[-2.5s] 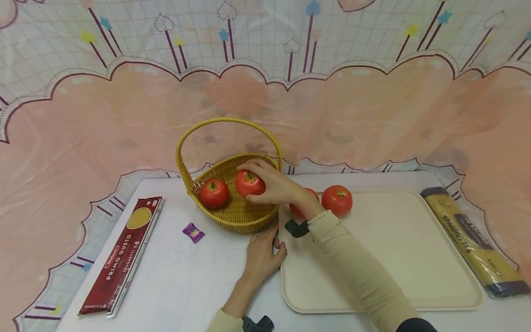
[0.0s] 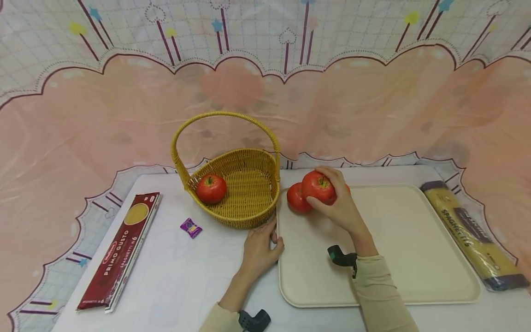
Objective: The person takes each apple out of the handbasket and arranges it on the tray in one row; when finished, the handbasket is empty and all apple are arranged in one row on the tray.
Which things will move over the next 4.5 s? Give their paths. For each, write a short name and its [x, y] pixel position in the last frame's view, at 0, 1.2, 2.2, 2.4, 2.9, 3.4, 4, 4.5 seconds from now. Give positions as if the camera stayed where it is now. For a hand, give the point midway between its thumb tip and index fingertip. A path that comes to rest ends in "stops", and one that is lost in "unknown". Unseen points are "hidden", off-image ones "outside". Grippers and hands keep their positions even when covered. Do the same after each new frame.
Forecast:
red apple: [319, 187] [349, 179] [364, 183] [365, 185] [365, 189] stops
right hand: [305, 184] [338, 172] [356, 175] [357, 177] [357, 181] [357, 181] [360, 178] [363, 176]

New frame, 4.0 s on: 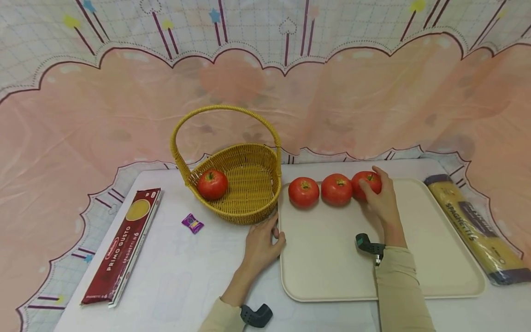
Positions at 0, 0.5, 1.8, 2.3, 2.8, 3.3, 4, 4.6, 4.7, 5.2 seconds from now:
right hand: [362, 173] [366, 171] [315, 173] [285, 173] [264, 169] [246, 166] [234, 163] [225, 169] [224, 170] [216, 176]

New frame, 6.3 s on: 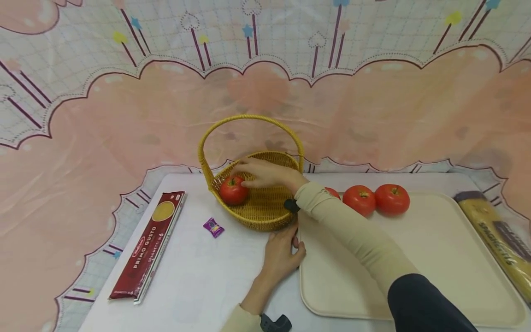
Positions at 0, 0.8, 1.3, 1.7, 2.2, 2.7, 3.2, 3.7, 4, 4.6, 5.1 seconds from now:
red apple: [234, 191] [234, 192] [233, 193] [233, 193] [234, 191] [236, 185] [238, 184] [246, 182] [250, 184] [260, 186] [267, 186]
right hand: [230, 182] [224, 190] [223, 191] [222, 192] [224, 192] [226, 185] [227, 185] [235, 182] [239, 184] [249, 186] [255, 186]

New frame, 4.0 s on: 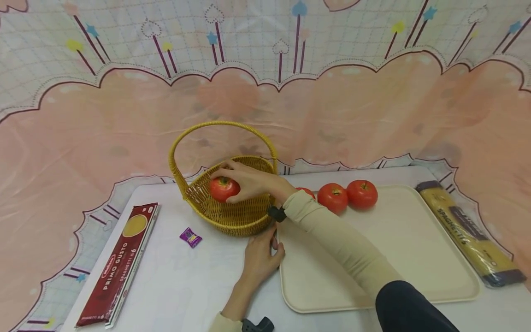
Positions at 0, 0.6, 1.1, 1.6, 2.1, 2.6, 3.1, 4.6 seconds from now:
red apple: [224, 189] [234, 191] [241, 190] [251, 191] [261, 196] [273, 200] [293, 203] [340, 185]
right hand: [213, 190] [223, 192] [230, 191] [239, 192] [249, 197] [261, 202] [280, 205] [327, 182]

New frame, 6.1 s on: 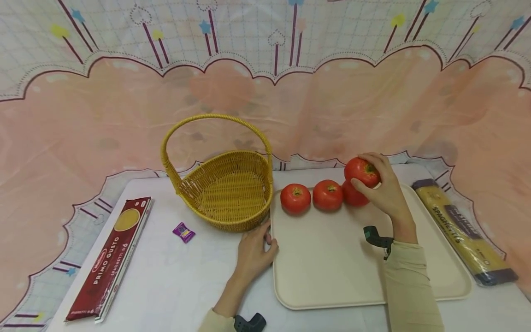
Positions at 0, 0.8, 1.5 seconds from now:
red apple: [362, 172] [382, 171] [385, 175]
right hand: [349, 169] [371, 164] [374, 167]

